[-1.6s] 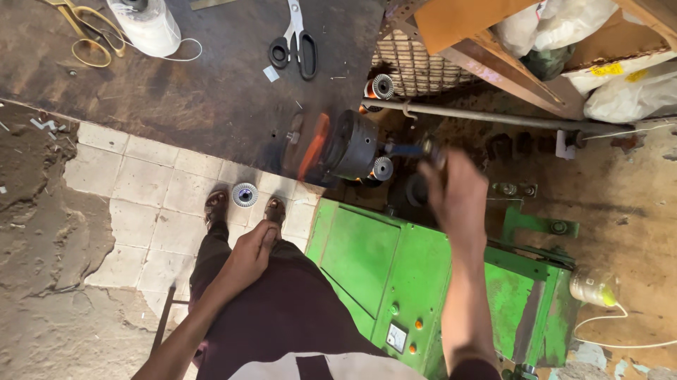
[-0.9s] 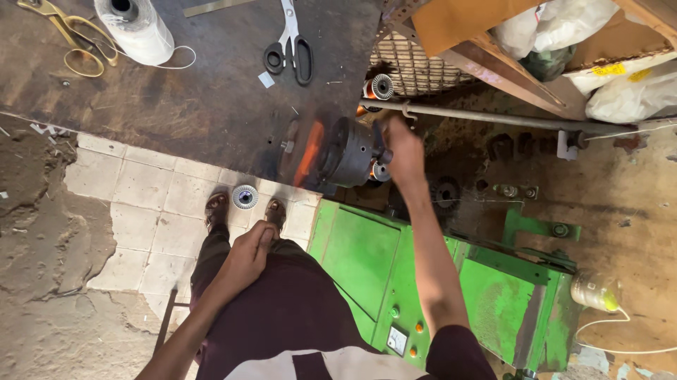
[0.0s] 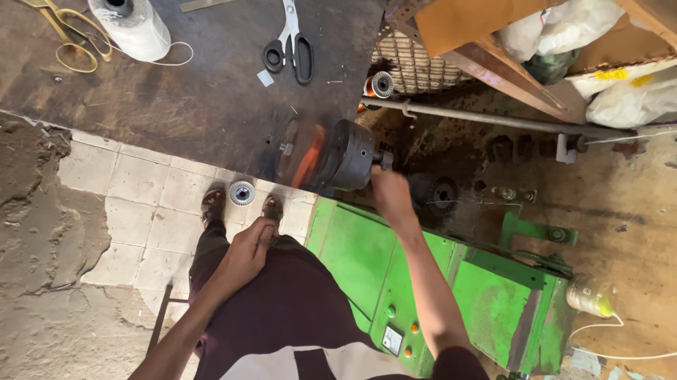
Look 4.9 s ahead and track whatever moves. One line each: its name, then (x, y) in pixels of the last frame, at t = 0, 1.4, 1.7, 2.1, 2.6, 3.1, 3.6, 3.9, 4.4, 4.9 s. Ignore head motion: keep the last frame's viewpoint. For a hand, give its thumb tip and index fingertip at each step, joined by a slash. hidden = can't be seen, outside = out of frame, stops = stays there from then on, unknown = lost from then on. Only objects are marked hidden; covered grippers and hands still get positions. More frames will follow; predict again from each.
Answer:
blue metal crank handle: (385, 161) (409, 145) (370, 193) (391, 135) (378, 194) (399, 129) (377, 193) (385, 162) (409, 134) (386, 192)
right hand: (360, 174)/(362, 163) (430, 136)/(442, 128) (359, 220)/(368, 213) (400, 112)/(401, 108) (364, 229)/(376, 228) (413, 111)/(424, 105) (368, 233)/(376, 226) (358, 174)/(365, 160) (429, 119)/(441, 108) (379, 231)/(391, 212)

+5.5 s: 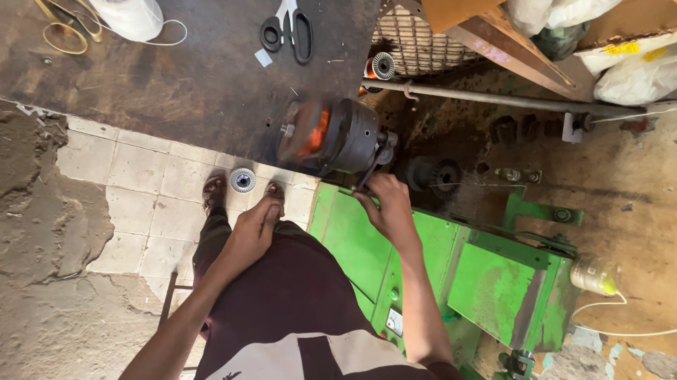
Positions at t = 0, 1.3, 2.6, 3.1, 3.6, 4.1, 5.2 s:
blue metal crank handle: (372, 167) (386, 143) stops
left hand: (281, 205)/(282, 207) (282, 225)/(283, 220) (293, 133)/(297, 120) (282, 105)/(289, 87) (294, 131)/(293, 120) (286, 135)/(287, 121) (279, 131)/(265, 121)
right hand: (354, 195)/(361, 181) (300, 191)/(303, 187) (302, 187)/(321, 165) (312, 177)/(330, 150) (315, 175)/(332, 146) (313, 172)/(329, 144) (313, 157)/(326, 127)

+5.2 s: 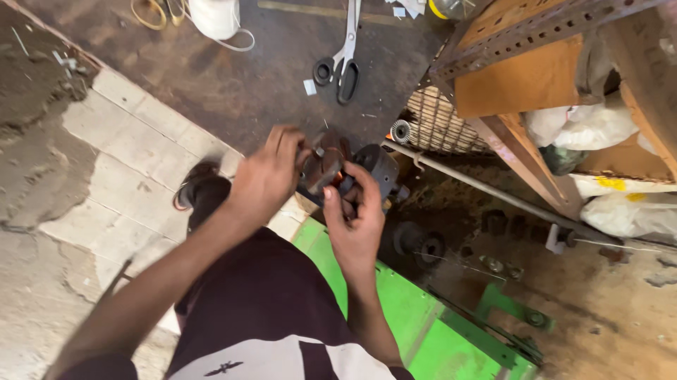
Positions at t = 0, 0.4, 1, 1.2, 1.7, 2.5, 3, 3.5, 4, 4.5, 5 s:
blue metal crank handle: (400, 195) (400, 195) (400, 195) (400, 195) (400, 195) (387, 201) (383, 197) (388, 197) (394, 197) (401, 197) (401, 197)
brown slotted plate: (320, 166) (321, 172) (324, 171) (325, 171) (327, 171) (310, 157) (312, 150) (326, 165) (333, 176) (323, 184) (330, 188)
copper wire coil on dark former: (337, 174) (339, 178) (340, 178) (340, 178) (342, 179) (318, 164) (319, 156) (337, 172) (346, 189) (348, 206) (351, 207)
left hand: (304, 156)/(296, 143) (330, 92)/(326, 85) (410, 182)/(425, 165) (397, 155)/(412, 138) (321, 154)/(341, 156) (314, 136)/(333, 144) (317, 127)/(341, 136) (325, 139)/(343, 152) (320, 157)/(338, 145) (276, 151)/(297, 142) (302, 127)/(322, 128)
right hand: (329, 190)/(349, 167) (328, 205)/(356, 183) (333, 207)/(349, 195) (344, 191)/(359, 181) (345, 188)/(352, 180) (336, 192)/(371, 162) (342, 186)/(359, 190) (388, 213)/(432, 183) (323, 169)/(367, 162) (324, 177)/(368, 174) (325, 177)/(369, 173)

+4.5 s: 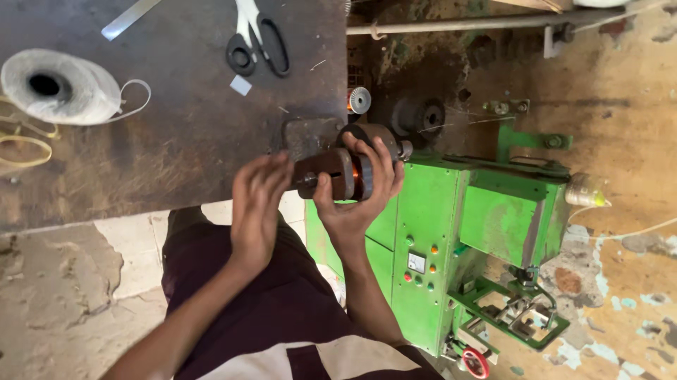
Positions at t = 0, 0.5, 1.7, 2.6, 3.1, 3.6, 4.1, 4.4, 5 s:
brown slotted plate: (323, 175) (329, 175) (321, 171) (321, 172) (239, 200) (191, 243) (235, 257) (240, 253) (208, 168)
copper wire coil on dark former: (355, 175) (358, 175) (357, 168) (357, 167) (278, 187) (191, 214) (236, 231) (262, 224) hidden
metal hex nut: (309, 179) (309, 179) (307, 172) (226, 86) stops
left hand: (263, 184)/(271, 153) (269, 145)/(286, 128) (291, 194)/(285, 160) (308, 145)/(310, 115) (238, 195)/(269, 152) (189, 263)/(201, 227) (232, 262)/(233, 237) (244, 254)/(240, 227) (207, 149)/(172, 106)
right hand: (320, 172)/(360, 146) (322, 171)/(360, 144) (322, 169)/(361, 139) (323, 166)/(361, 139) (241, 194)/(275, 144) (296, 237)/(289, 222) (344, 267)/(334, 247) (268, 248)/(253, 200) (207, 170)/(210, 150)

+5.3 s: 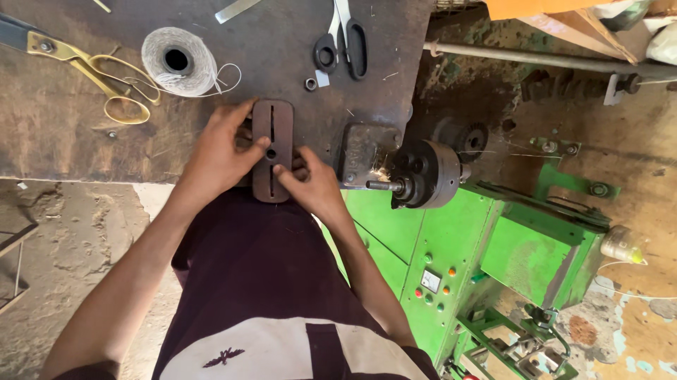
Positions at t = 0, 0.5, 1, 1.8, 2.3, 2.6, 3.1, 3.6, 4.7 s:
brown slotted plate: (272, 152) (265, 145) (275, 153) (342, 43) (333, 33) stops
copper wire coil on dark former: hidden hidden (263, 114) (267, 142) (263, 145) (273, 133) (273, 138) (269, 142) (275, 132)
left hand: (277, 135)/(262, 85) (272, 129)/(255, 77) (253, 127)/(255, 96) (259, 147)/(255, 115) (259, 148)/(253, 117) (270, 153)/(263, 118) (268, 149)/(261, 125) (269, 151)/(261, 128) (263, 155)/(268, 116)
right hand: (272, 164)/(286, 151) (277, 138)/(304, 104) (294, 132)/(295, 113) (396, 42)/(401, 39) (281, 130)/(275, 103) (284, 136)/(286, 115) (284, 150)/(289, 131) (282, 156)/(287, 137) (284, 152)/(284, 125)

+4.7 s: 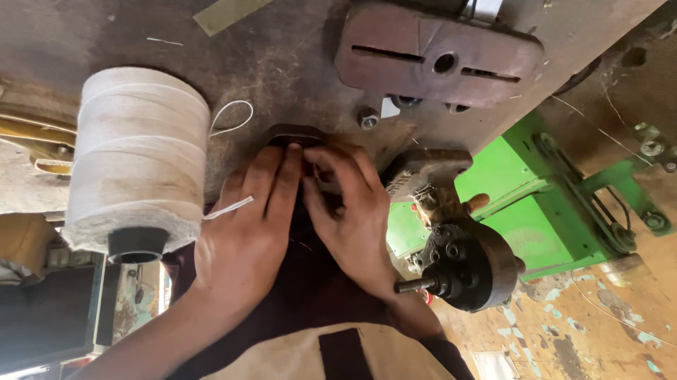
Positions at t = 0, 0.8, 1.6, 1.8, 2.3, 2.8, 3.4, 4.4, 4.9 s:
copper wire coil on dark former: (298, 158) (300, 162) (286, 165) (291, 162) (304, 156) (299, 165) (303, 166) stops
small white paper square: (389, 109) (389, 109) (389, 109) (389, 109) (389, 109) (382, 136) (378, 137) stops
left hand: (279, 194)/(291, 142) (279, 186)/(289, 146) (278, 182)/(269, 150) (283, 178)/(280, 142) (283, 193)/(307, 136) (284, 183)/(301, 150) (286, 180)/(299, 148) stops
right hand: (307, 179)/(313, 151) (305, 179)/(314, 151) (302, 179)/(304, 148) (302, 178)/(302, 144) (337, 180)/(367, 143) (369, 145)/(382, 133) (375, 141)/(386, 128) (374, 141)/(382, 130) (372, 144)/(402, 126)

